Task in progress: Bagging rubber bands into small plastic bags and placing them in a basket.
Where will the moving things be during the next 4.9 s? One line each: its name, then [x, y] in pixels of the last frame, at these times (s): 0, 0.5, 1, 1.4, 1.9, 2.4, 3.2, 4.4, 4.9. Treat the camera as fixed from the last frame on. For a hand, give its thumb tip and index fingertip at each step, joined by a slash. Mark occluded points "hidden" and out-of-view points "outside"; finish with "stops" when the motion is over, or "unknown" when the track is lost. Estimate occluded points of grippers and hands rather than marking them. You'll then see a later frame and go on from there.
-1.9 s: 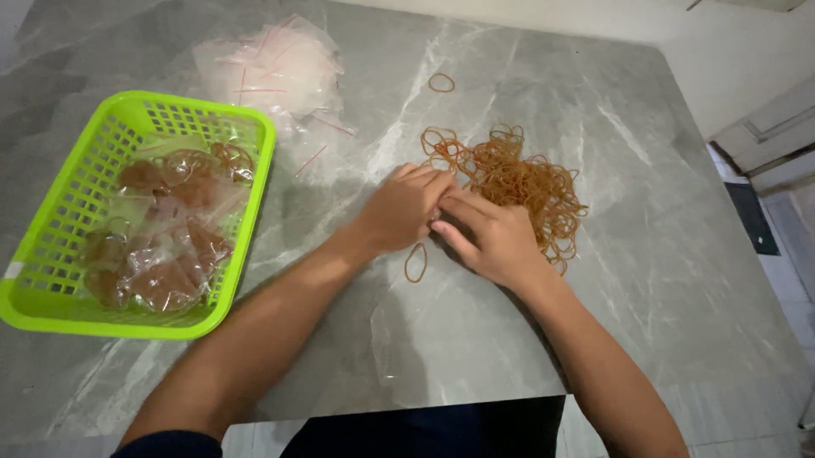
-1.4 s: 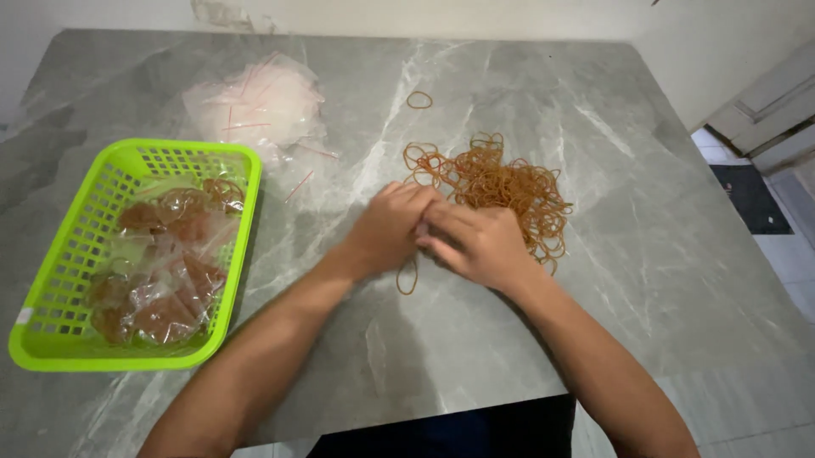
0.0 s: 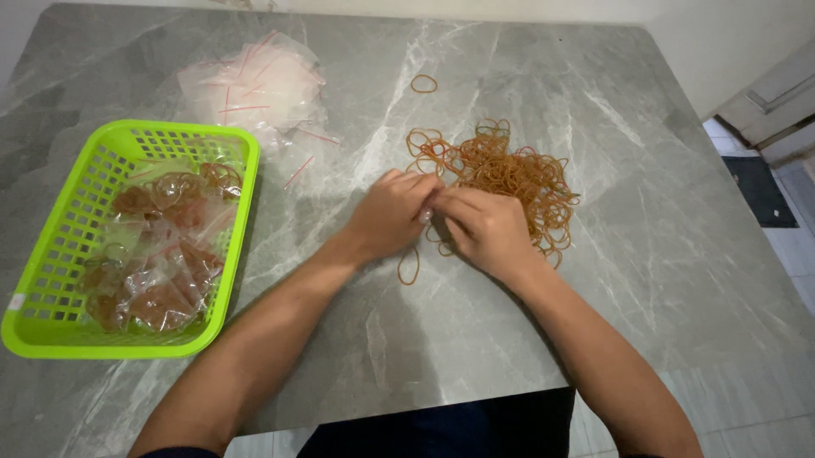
left hand: [431, 212]/[433, 200] [429, 229]/[445, 207] [428, 219]/[439, 197] [430, 228]/[444, 196] [433, 220]/[438, 200] [431, 229]/[445, 208] [435, 227]/[439, 214] [437, 223]/[438, 217] [433, 230]/[438, 216]
right hand: [441, 213]/[430, 206] [431, 237]/[443, 234] [435, 227]/[425, 214] [437, 237]/[430, 224] [451, 228]/[433, 216] [432, 244]/[445, 241] stops

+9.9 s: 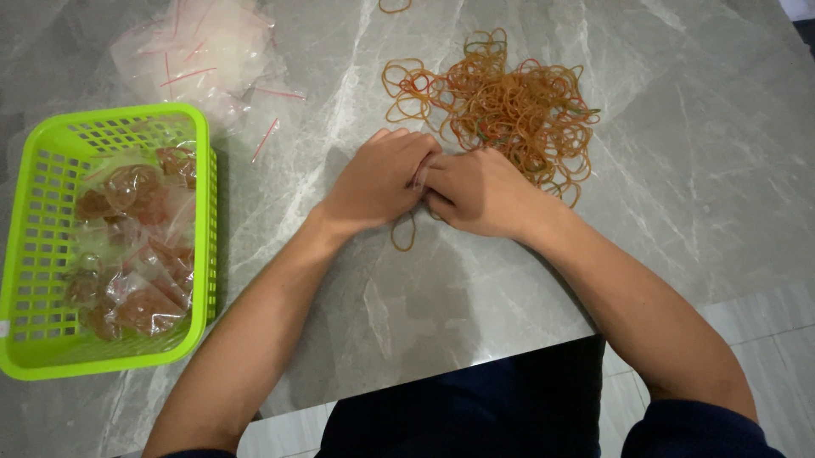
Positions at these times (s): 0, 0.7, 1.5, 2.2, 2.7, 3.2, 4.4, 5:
small clear zip bag with red seal: [420, 176] [419, 177] [417, 176] [420, 176] [419, 177] [419, 176] [413, 159] [411, 151]
left hand: [422, 178]/[430, 165] [421, 179]/[428, 167] [422, 178]/[432, 163] [423, 176]/[427, 167] [423, 178]/[429, 166] [421, 180]/[426, 166] [423, 164]/[427, 153] [431, 152]/[420, 144]
right hand: [427, 200]/[438, 194] [432, 199]/[438, 192] [431, 200]/[436, 193] [432, 202]/[435, 194] [430, 201]/[436, 194] [431, 201]/[433, 192] [432, 171]/[424, 163] [455, 134]/[464, 129]

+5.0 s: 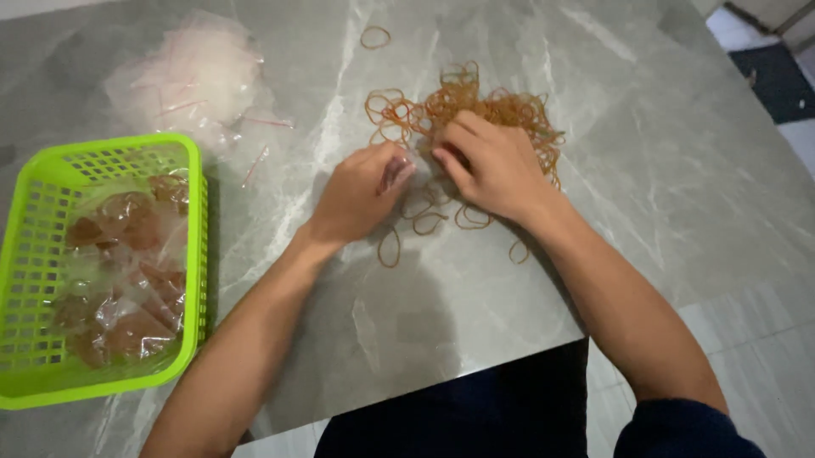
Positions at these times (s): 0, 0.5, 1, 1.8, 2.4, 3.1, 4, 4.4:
small clear zip bag with red seal: [396, 173] [398, 180] [402, 197] [404, 193] stops
left hand: [414, 174]/[404, 166] [408, 180]/[409, 172] [398, 201]/[413, 178] [402, 199]/[413, 169] [409, 198]/[412, 180] stops
right hand: [436, 156]/[444, 152] [413, 178]/[408, 171] [412, 210]/[414, 211] [417, 216]/[409, 205] [413, 215]/[415, 211] stops

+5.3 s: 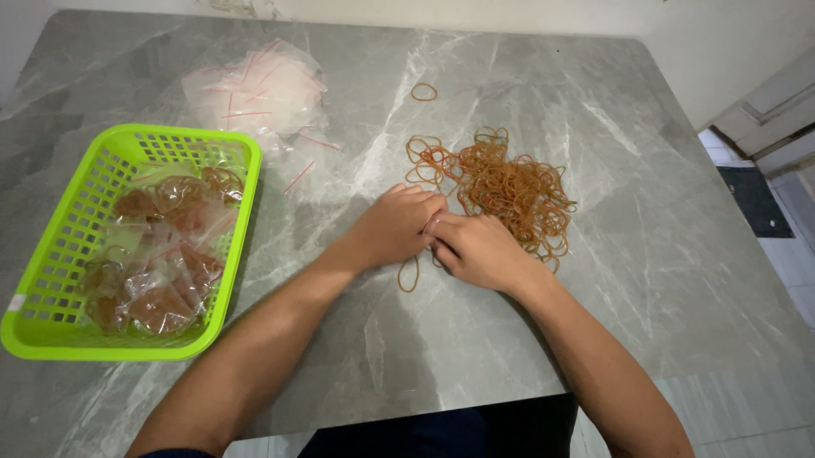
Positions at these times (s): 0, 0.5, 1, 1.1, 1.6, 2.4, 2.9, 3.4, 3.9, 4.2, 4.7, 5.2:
left hand: [431, 236]/[437, 219] [429, 240]/[435, 222] [430, 239]/[438, 219] [430, 239]/[439, 218] [430, 233]/[444, 212] [427, 233]/[444, 212] [428, 233]/[437, 219] [427, 232]/[439, 217] [430, 233]/[437, 221] [435, 226]/[437, 217] [443, 220]/[438, 214] [442, 220]/[437, 216]
right hand: [434, 249]/[440, 248] [435, 249]/[439, 247] [436, 250]/[440, 247] [436, 251]/[441, 248] [437, 249]/[441, 247] [436, 251]/[441, 246] [438, 252]/[441, 247] [440, 251]/[442, 247] [439, 250]/[438, 246] [442, 231]/[435, 223] [460, 218]/[463, 210] [469, 203]/[466, 193]

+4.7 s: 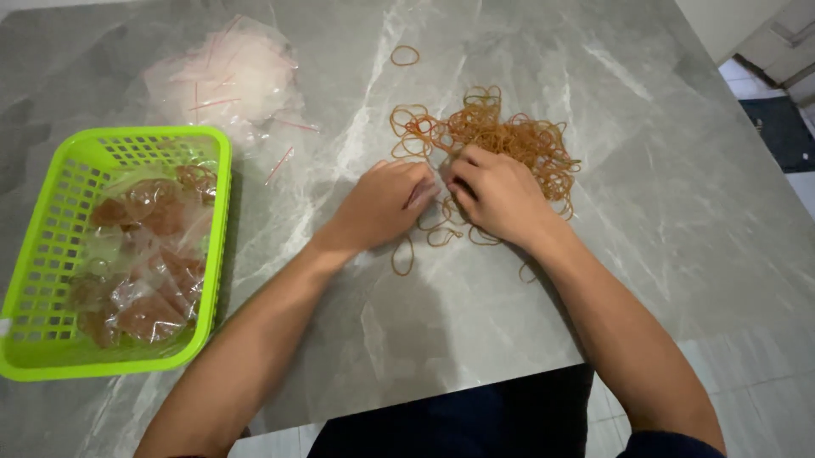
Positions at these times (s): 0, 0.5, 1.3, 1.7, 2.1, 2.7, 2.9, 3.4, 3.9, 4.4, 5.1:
small clear zip bag with red seal: [423, 191] [422, 193] [425, 193] [423, 196] [421, 198] [420, 201] [422, 199] [424, 201] [414, 198] [412, 213] [411, 202]
left hand: [433, 195]/[428, 189] [433, 194]/[427, 190] [431, 201]/[426, 194] [430, 202]/[425, 195] [429, 200]/[425, 194] [424, 203]/[425, 195] [423, 198]/[429, 194] [426, 197]/[418, 197] [416, 200]/[423, 186] [411, 213]/[432, 190] [423, 202]/[426, 187]
right hand: [452, 191]/[455, 181] [460, 173]/[455, 163] [449, 193]/[438, 184] [443, 196]/[435, 189] [438, 196]/[433, 189] [440, 198]/[438, 189] [440, 198]/[435, 189] [451, 184]/[448, 189] [428, 204]/[421, 195] [425, 226]/[419, 221] [421, 191]/[422, 195]

